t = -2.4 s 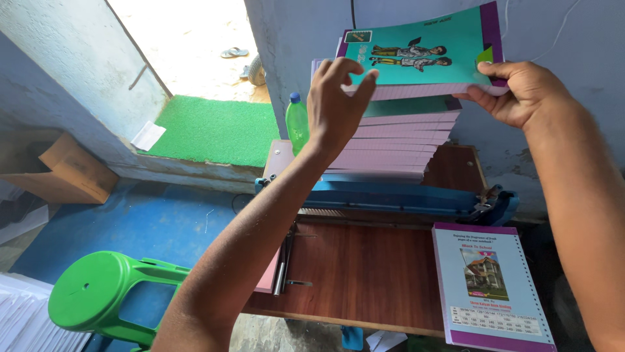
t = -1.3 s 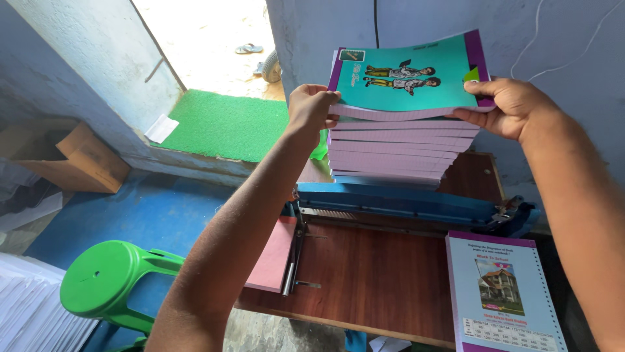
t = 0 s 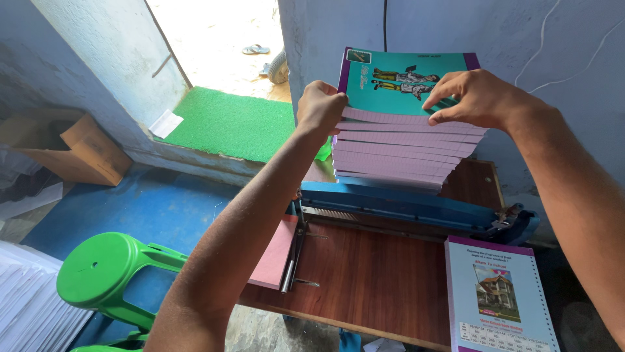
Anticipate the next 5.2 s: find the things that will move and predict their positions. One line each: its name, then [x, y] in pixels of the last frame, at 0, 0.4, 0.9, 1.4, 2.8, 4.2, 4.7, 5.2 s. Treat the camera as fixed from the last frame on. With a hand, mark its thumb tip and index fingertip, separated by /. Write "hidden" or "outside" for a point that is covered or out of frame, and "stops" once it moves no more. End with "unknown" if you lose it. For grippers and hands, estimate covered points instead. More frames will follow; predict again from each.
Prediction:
left hand: [343, 99]/[336, 96] [342, 105]/[331, 93] [344, 102]/[334, 96] [346, 102]/[333, 95] [364, 87]/[373, 89] [371, 102]/[374, 102] stops
right hand: [430, 126]/[427, 111] [431, 124]/[429, 108] [433, 122]/[431, 108] [434, 120]/[433, 107] [445, 116]/[450, 91] [468, 123]/[463, 100] [437, 118]/[435, 109] [437, 115]/[438, 110]

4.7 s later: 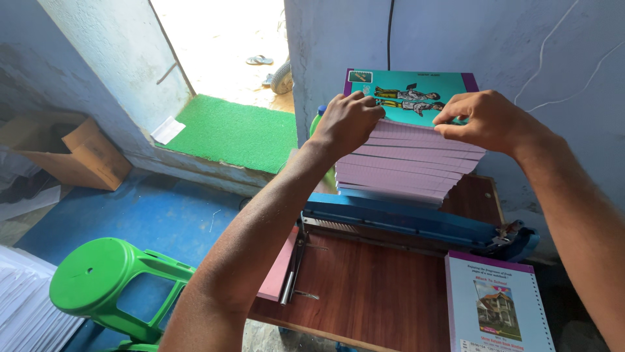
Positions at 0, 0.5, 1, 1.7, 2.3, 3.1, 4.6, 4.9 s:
bundle of lined sheets with teal cover: [411, 98] [411, 98] [412, 98] [412, 95] [423, 87] [428, 74] [378, 265] [380, 266]
left hand: [376, 116]/[376, 119] [380, 117]/[379, 118] [381, 118]/[382, 118] [395, 130]/[386, 112] [375, 92]/[386, 89] [355, 66]/[352, 54] [332, 252]/[333, 244] [332, 254]/[332, 242]
right hand: [439, 134]/[437, 125] [439, 131]/[440, 126] [439, 131]/[439, 128] [439, 115]/[446, 113] [472, 106]/[482, 93] [499, 73]/[512, 68] [425, 272]/[427, 261] [429, 274]/[428, 260]

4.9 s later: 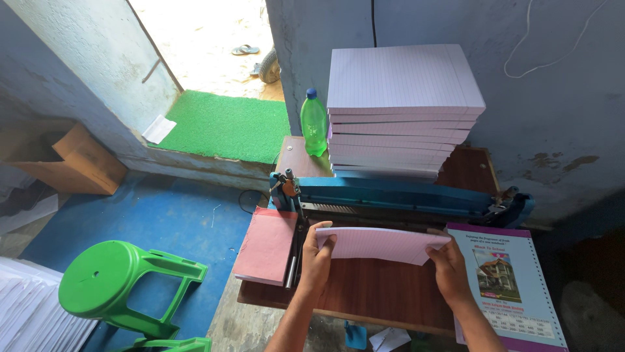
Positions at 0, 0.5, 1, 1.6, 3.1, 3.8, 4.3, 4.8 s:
bundle of lined sheets with teal cover: [381, 243] [379, 242] [378, 241] [379, 238] [369, 261] [367, 252] [361, 248] [354, 244]
left hand: [333, 236]/[332, 224] [330, 236]/[333, 233] [331, 233]/[333, 231] [330, 231]/[331, 230] [322, 275]/[324, 265] [321, 269]/[312, 256] [327, 273]/[329, 271] [334, 269]/[335, 268]
right hand: [430, 248]/[428, 235] [429, 245]/[428, 238] [427, 244]/[427, 238] [425, 241]/[425, 236] [428, 283]/[425, 279] [417, 277]/[422, 272] [409, 269]/[415, 260] [403, 262]/[408, 252]

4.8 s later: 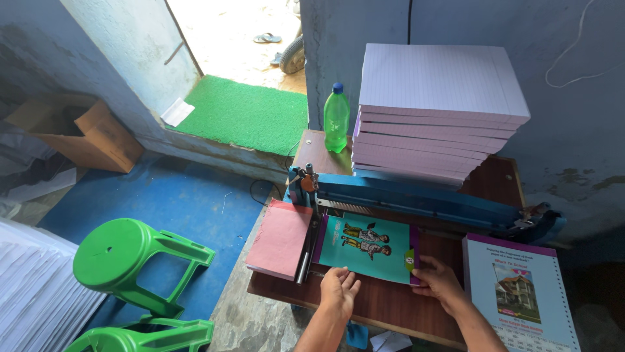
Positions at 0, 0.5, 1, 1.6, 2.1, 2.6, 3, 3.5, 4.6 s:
right hand: [414, 269]/[420, 259] [413, 258]/[418, 249] [397, 286]/[404, 257] [403, 289]/[405, 254] [398, 290]/[403, 250] [401, 287]/[407, 251] [401, 288]/[411, 250] [401, 290]/[413, 247] [399, 269]/[414, 249]

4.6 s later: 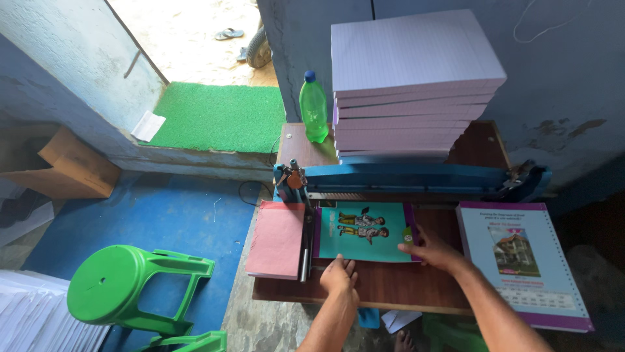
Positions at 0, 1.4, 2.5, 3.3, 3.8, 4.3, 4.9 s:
bundle of lined sheets with teal cover: [365, 232] [366, 239] [440, 206] [515, 269] [516, 265] stops
left hand: [339, 255]/[343, 256] [368, 281]/[373, 259] [402, 210]/[403, 204] [474, 263]/[462, 264] [478, 262]/[461, 274] [477, 262]/[456, 268] [496, 266]/[460, 267]
right hand: [401, 247]/[411, 225] [414, 250]/[411, 248] [451, 232]/[447, 217] [542, 286]/[551, 272] [540, 280]/[552, 265] [537, 280]/[548, 268] [543, 251]/[544, 267]

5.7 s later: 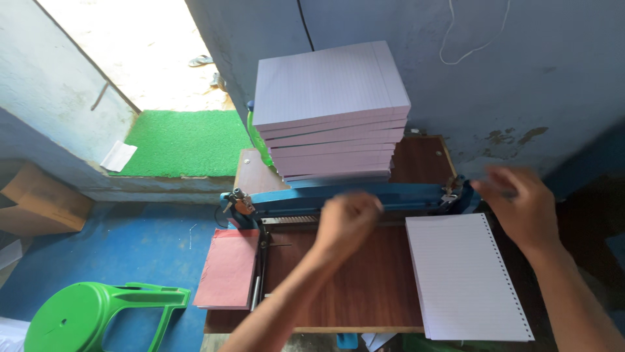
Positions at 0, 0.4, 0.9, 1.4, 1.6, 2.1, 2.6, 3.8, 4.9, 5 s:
bundle of white lined sheets: [330, 83] [330, 83] [330, 83] [330, 83] [330, 83] [330, 81] [328, 81] [340, 99] [336, 212] [336, 223]
left hand: [372, 205]/[377, 207] [274, 137]/[235, 105] [285, 130]/[252, 105] [304, 116]/[304, 98] [330, 114]/[329, 105] [340, 119]/[331, 108] [345, 116]/[330, 110] [294, 130]/[293, 128] [276, 206]/[278, 198] [281, 219]/[282, 213]
right hand: [474, 187]/[488, 172] [407, 126]/[429, 77] [398, 122]/[408, 89] [383, 120]/[381, 95] [380, 115]/[377, 102] [381, 110]/[379, 103] [380, 101]/[380, 95] [406, 107]/[397, 93] [397, 205]/[394, 196] [390, 217]/[389, 207]

